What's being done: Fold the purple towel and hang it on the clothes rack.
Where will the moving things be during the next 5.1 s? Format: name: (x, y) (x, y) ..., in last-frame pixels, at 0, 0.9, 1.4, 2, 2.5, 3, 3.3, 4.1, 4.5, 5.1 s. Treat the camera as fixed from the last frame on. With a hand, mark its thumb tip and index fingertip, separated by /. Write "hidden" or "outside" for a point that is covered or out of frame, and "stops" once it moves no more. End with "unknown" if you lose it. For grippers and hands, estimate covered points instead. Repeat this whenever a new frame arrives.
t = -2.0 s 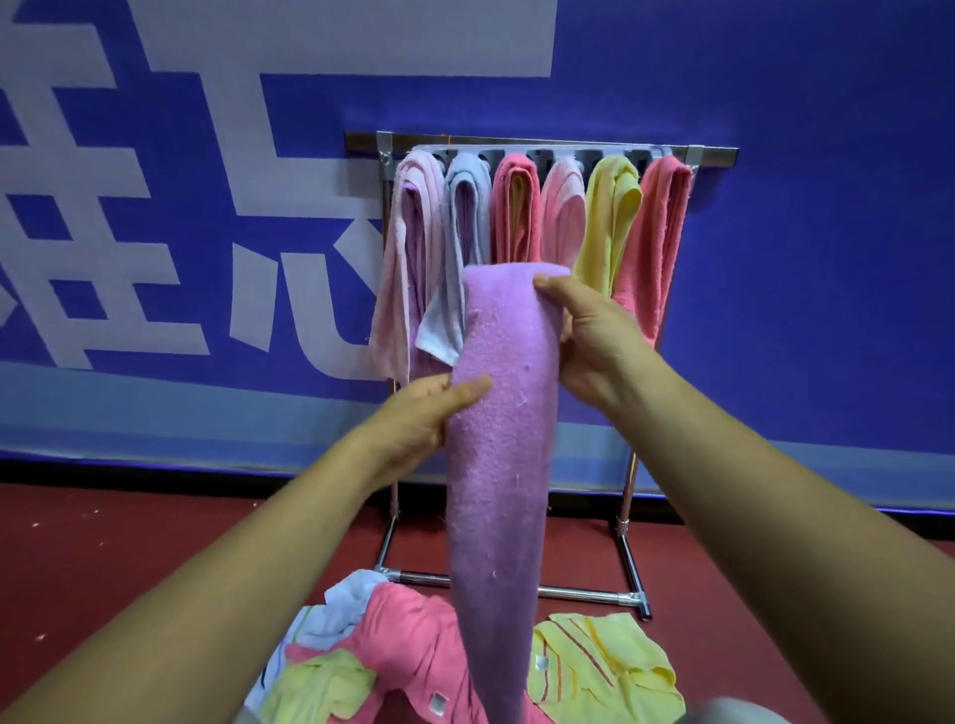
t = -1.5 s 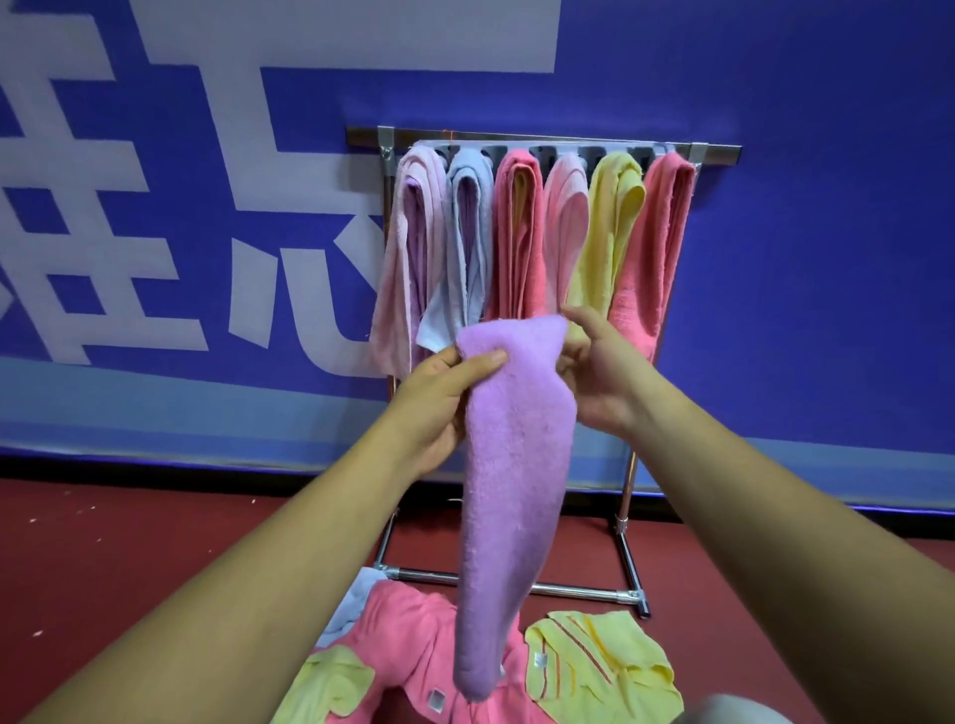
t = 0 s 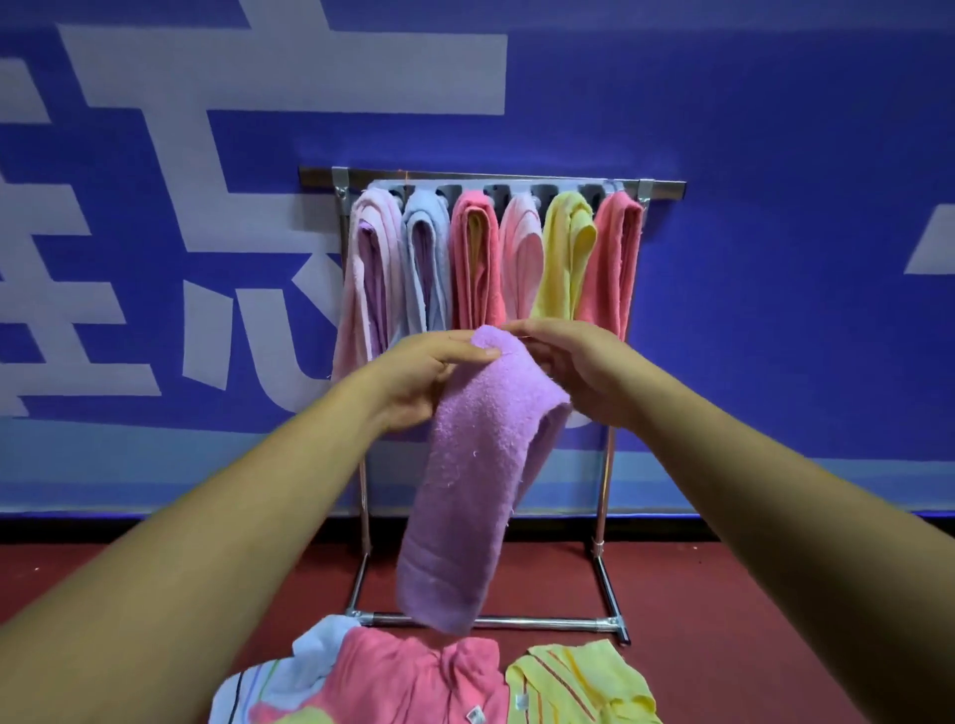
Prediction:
purple towel: (480, 448) (520, 278) (517, 289) (515, 295) (525, 300) (530, 300) (532, 300) (527, 302) (527, 294) (535, 291)
left hand: (497, 360)/(521, 352) (530, 190)/(538, 188) (515, 190)/(507, 193) (503, 191)/(508, 187) (525, 182)/(526, 212) (518, 184)/(507, 233) (512, 188)/(538, 224) (509, 228)/(514, 261) (511, 220)/(528, 272) (522, 249)/(543, 277)
right hand: (523, 334)/(499, 350) (564, 190)/(552, 201) (541, 199)/(548, 197) (545, 197)/(543, 209) (573, 193)/(529, 216) (560, 186)/(532, 211) (564, 177)/(531, 215) (563, 230)/(533, 256) (559, 277)/(544, 272) (554, 263)/(550, 275)

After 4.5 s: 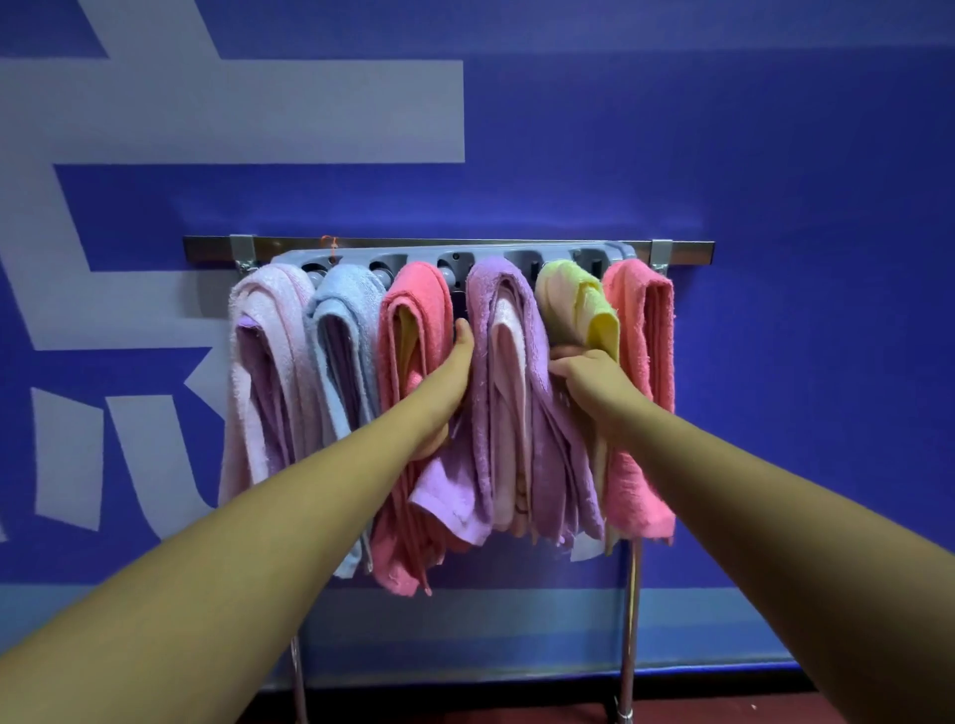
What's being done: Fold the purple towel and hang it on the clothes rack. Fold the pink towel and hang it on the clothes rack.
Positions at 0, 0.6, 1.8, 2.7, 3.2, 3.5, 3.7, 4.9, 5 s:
purple towel: (504, 411) (518, 405) (476, 534) stops
left hand: (474, 306)/(505, 374) (494, 344)/(528, 383) (423, 692)/(426, 712) outside outside outside outside outside outside
right hand: (550, 379)/(529, 373) (542, 360)/(537, 374) (509, 668)/(527, 692) outside outside outside outside outside outside

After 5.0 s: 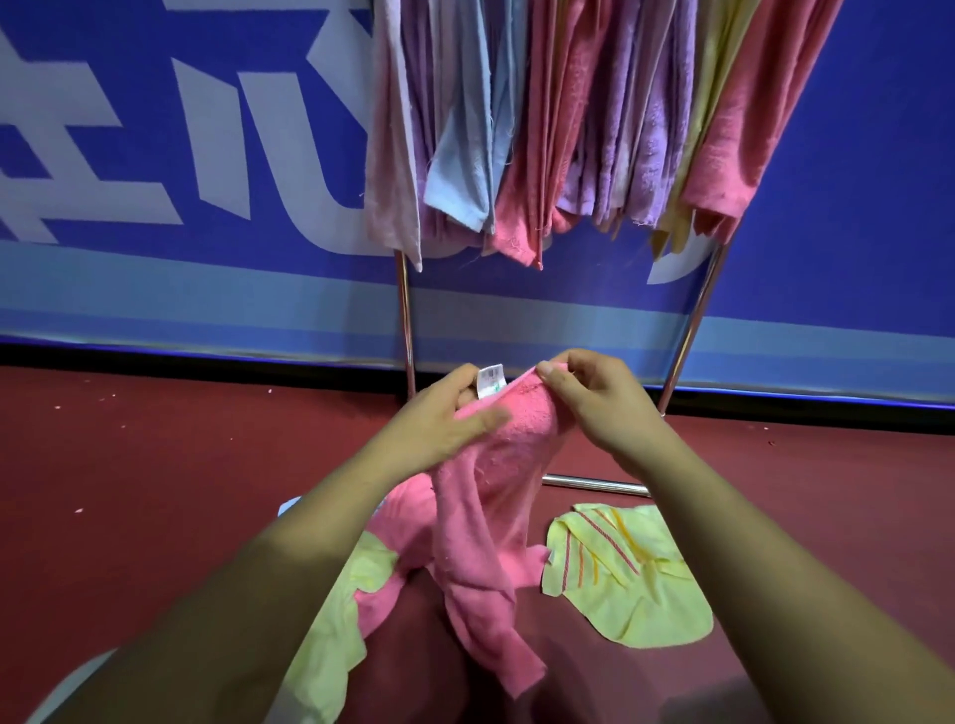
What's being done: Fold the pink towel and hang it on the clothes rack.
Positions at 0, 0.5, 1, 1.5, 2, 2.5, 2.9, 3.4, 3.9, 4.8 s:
pink towel: (489, 515) (491, 500) (490, 515) (461, 525) (452, 521) (478, 514) (485, 531) (568, 313) (606, 308) (728, 361)
left hand: (517, 409)/(485, 407) (419, 418)/(422, 429) (452, 402)/(477, 382) (485, 403)/(480, 404) (464, 389)/(453, 395) (437, 392)/(428, 393) (434, 337)/(433, 327) outside outside outside
right hand: (540, 362)/(541, 388) (605, 335)/(597, 357) (592, 357)/(587, 368) (520, 393)/(511, 408) (527, 411)/(536, 415) (564, 371)/(565, 376) (587, 324)/(584, 326) outside outside outside

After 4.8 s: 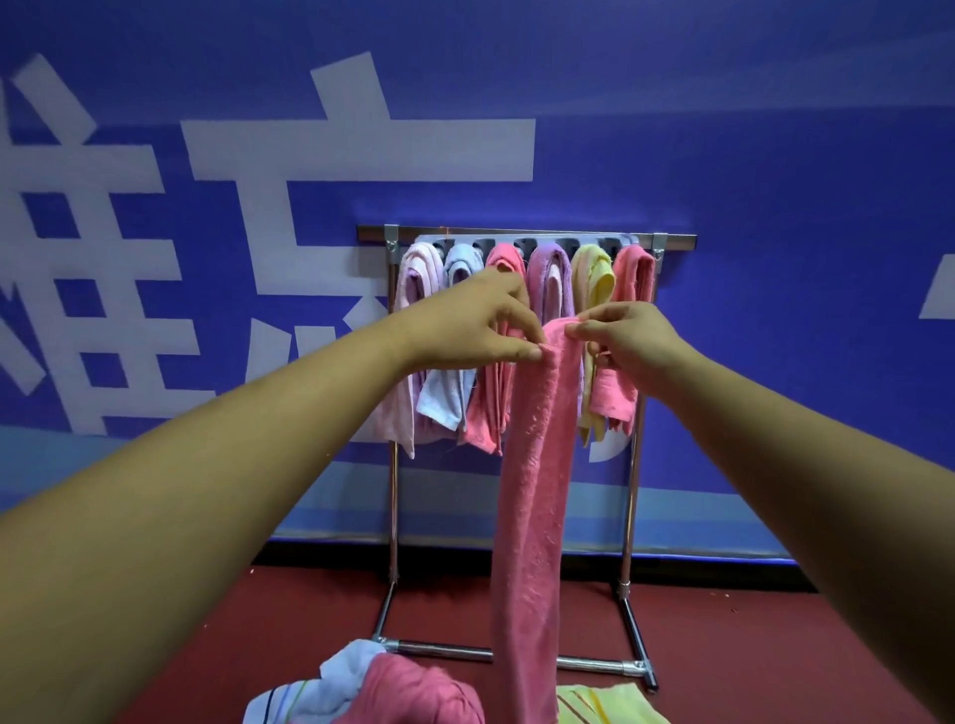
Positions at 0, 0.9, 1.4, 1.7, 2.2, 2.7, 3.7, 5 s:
pink towel: (533, 515) (495, 516) (493, 523) (482, 503) (474, 496) (486, 469) (490, 520) (532, 508)
left hand: (541, 351)/(545, 349) (513, 353)/(478, 373) (491, 362)/(466, 364) (493, 332)/(478, 319) (496, 317)/(489, 317) (490, 414)/(488, 403) (478, 373)/(478, 372) (513, 419)/(521, 421)
right hand: (568, 335)/(569, 334) (520, 340)/(512, 327) (534, 354)/(532, 354) (532, 327)/(529, 325) (496, 366)/(489, 369) (506, 313)/(498, 323) (508, 414)/(510, 425) (532, 378)/(529, 377)

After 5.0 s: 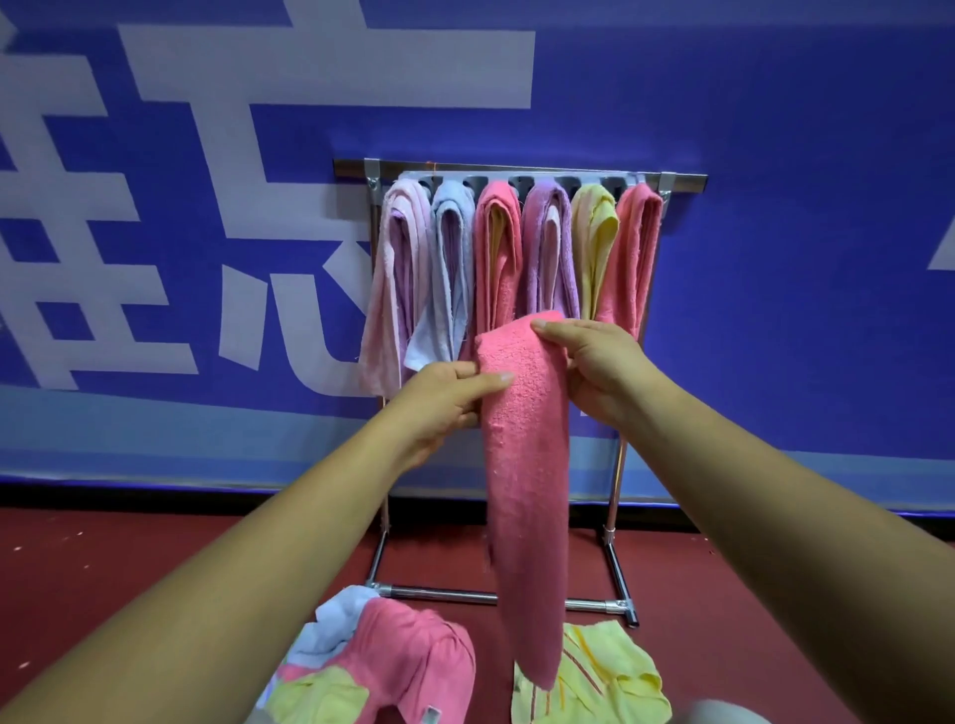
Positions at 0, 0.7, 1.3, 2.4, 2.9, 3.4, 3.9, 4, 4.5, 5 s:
pink towel: (528, 470) (542, 417) (629, 314) (579, 304) (579, 304) (577, 310) (574, 303) (575, 302) (588, 293) (589, 289)
left hand: (508, 376)/(517, 379) (586, 269)/(603, 269) (632, 213)/(630, 221) (580, 181)/(575, 180) (600, 184)/(600, 187) (627, 175)/(610, 194) (602, 160)/(602, 194) (586, 178)/(603, 216) (587, 205)/(608, 229) (578, 221)/(608, 250)
right hand: (529, 331)/(527, 330) (620, 262)/(611, 277) (651, 196)/(636, 199) (625, 180)/(621, 180) (620, 185)/(610, 201) (650, 211)/(633, 229) (614, 174)/(587, 194) (617, 159)/(589, 190) (620, 163)/(595, 191) (617, 163)/(597, 184)

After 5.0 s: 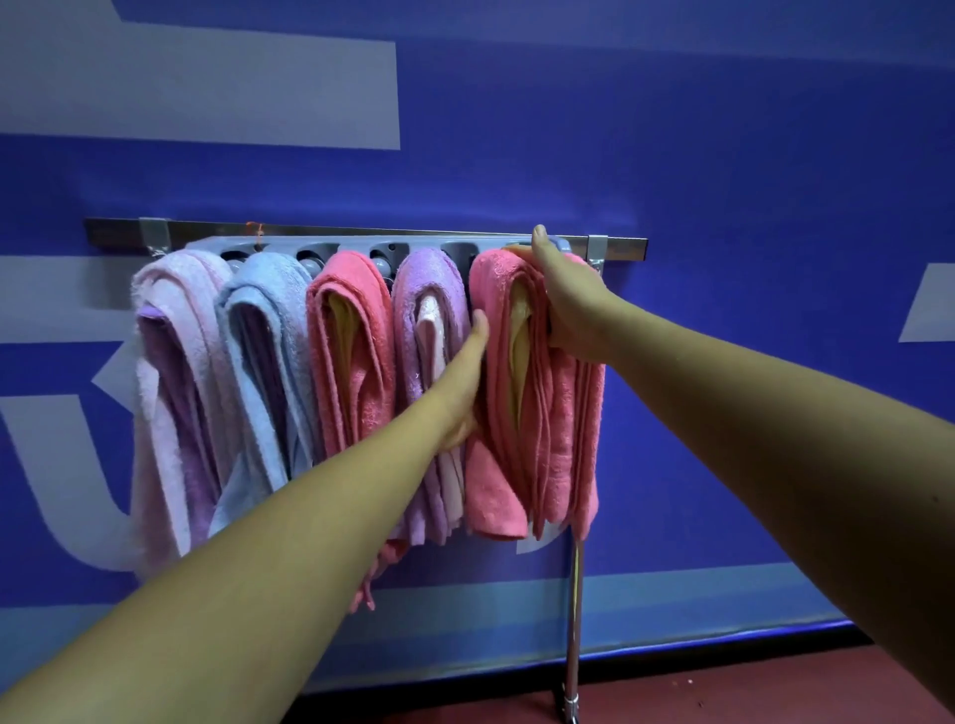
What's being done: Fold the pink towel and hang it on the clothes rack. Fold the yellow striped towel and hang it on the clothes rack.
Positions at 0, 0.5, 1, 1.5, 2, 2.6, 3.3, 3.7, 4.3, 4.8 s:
pink towel: (507, 396) (503, 393) (471, 508) stops
left hand: (477, 308)/(528, 345) (538, 452)/(501, 427) (434, 577)/(434, 585) outside outside outside outside outside outside outside
right hand: (527, 221)/(502, 251) (521, 252)/(502, 290) (528, 517)/(519, 559) outside outside outside outside outside outside outside

